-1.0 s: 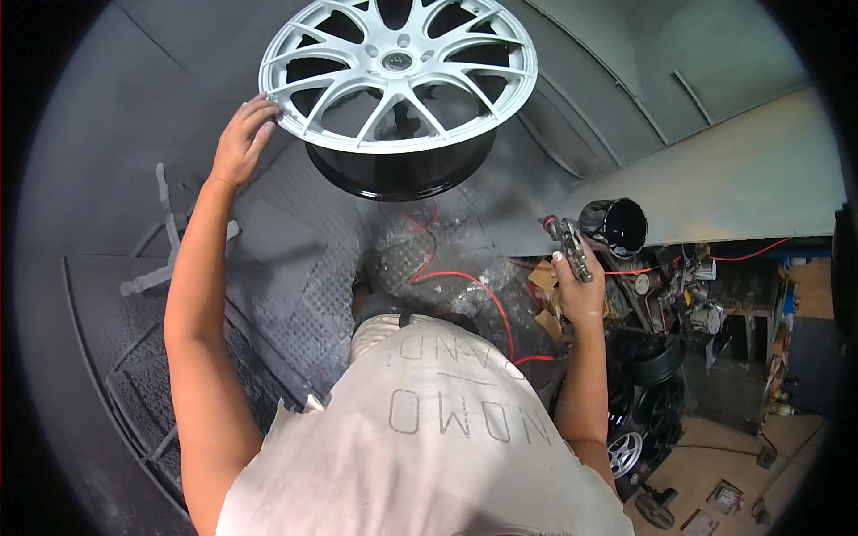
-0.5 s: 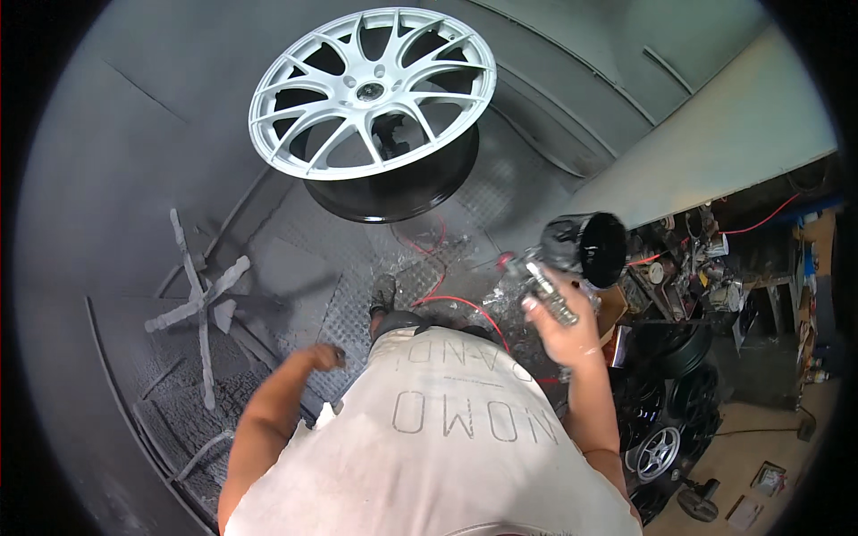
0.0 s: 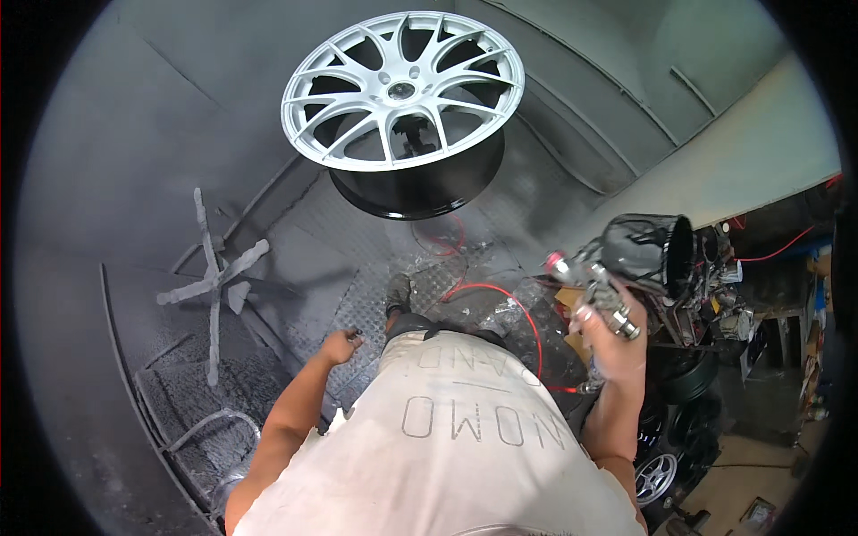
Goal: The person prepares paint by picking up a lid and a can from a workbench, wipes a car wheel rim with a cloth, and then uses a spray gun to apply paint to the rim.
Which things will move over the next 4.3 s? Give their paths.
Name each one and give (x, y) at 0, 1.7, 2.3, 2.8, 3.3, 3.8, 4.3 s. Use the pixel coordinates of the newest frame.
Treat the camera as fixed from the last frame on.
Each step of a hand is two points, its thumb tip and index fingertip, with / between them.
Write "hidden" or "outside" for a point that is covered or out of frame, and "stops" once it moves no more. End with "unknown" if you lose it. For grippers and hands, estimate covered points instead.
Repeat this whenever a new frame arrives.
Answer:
white alloy wheel rim: (404, 98) (404, 98) (404, 98) (404, 98) (420, 114) stops
spray gun with black paint cup: (614, 275) (532, 320) (509, 318) (571, 249) (499, 48) outside (543, 6)
left hand: (364, 342)/(355, 335) (513, 310)/(505, 320) (486, 310)/(486, 323) (414, 301)/(414, 306) (320, 184)/(341, 186) (327, 165)/(336, 166) (331, 182)/(343, 181)
right hand: (579, 311)/(583, 273) (513, 345)/(516, 326) (496, 339)/(500, 323) (538, 271)/(549, 243) (470, 89)/(481, 74) (450, 26)/(471, 27) (521, 41)/(529, 36)

